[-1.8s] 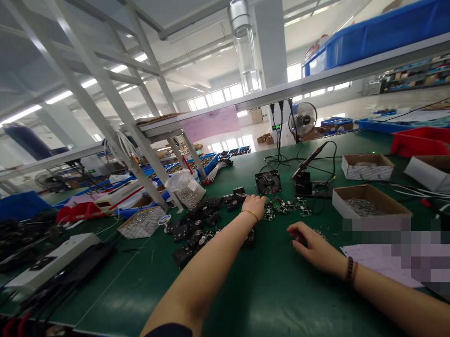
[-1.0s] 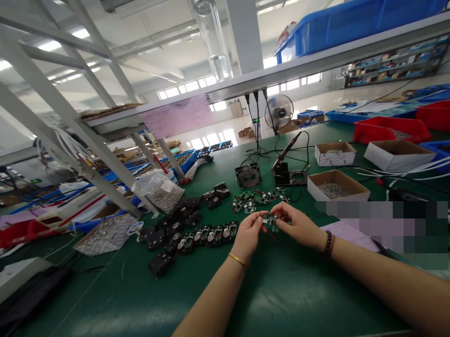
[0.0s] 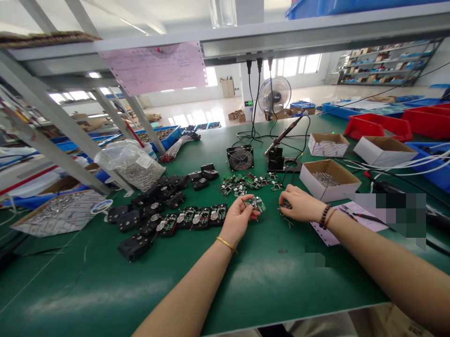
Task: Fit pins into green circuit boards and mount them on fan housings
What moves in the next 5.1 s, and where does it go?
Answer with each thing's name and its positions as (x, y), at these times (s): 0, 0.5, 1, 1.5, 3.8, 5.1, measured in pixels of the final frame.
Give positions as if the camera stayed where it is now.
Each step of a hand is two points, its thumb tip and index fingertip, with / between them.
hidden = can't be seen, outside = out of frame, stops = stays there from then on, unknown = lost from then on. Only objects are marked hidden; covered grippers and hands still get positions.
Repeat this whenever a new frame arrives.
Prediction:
left hand: (252, 205)/(253, 198) (255, 208)/(257, 200) (259, 211)/(262, 200) (259, 211)/(264, 201) (251, 200)/(244, 193) (256, 208)/(259, 197)
right hand: (282, 209)/(282, 205) (282, 207)/(283, 208) (273, 207)/(273, 208) (271, 206)/(272, 207) (266, 199)/(263, 198) (267, 203)/(270, 194)

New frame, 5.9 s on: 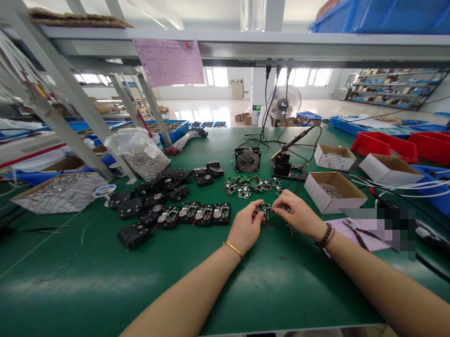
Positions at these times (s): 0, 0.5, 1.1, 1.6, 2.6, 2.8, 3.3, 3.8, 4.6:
small green circuit board: (265, 211) (264, 211) (263, 208) (264, 209) (265, 213) (266, 214) (273, 209) (273, 207) (257, 252)
black plastic fan housing: hidden hidden hidden hidden hidden hidden hidden (177, 188) (259, 264)
left hand: (262, 212)/(265, 202) (263, 213)/(266, 202) (258, 210)/(261, 200) (259, 211)/(261, 200) (261, 213)/(263, 205) (263, 216)/(263, 206) (170, 204)/(191, 187) (163, 203)/(183, 187) (254, 283)/(252, 246)
right hand: (273, 209)/(274, 211) (270, 211)/(271, 213) (284, 206)/(284, 202) (283, 209)/(284, 208) (271, 211)/(265, 203) (271, 213)/(267, 209) (278, 207)/(273, 203) (278, 205)/(274, 201) (265, 247)/(261, 244)

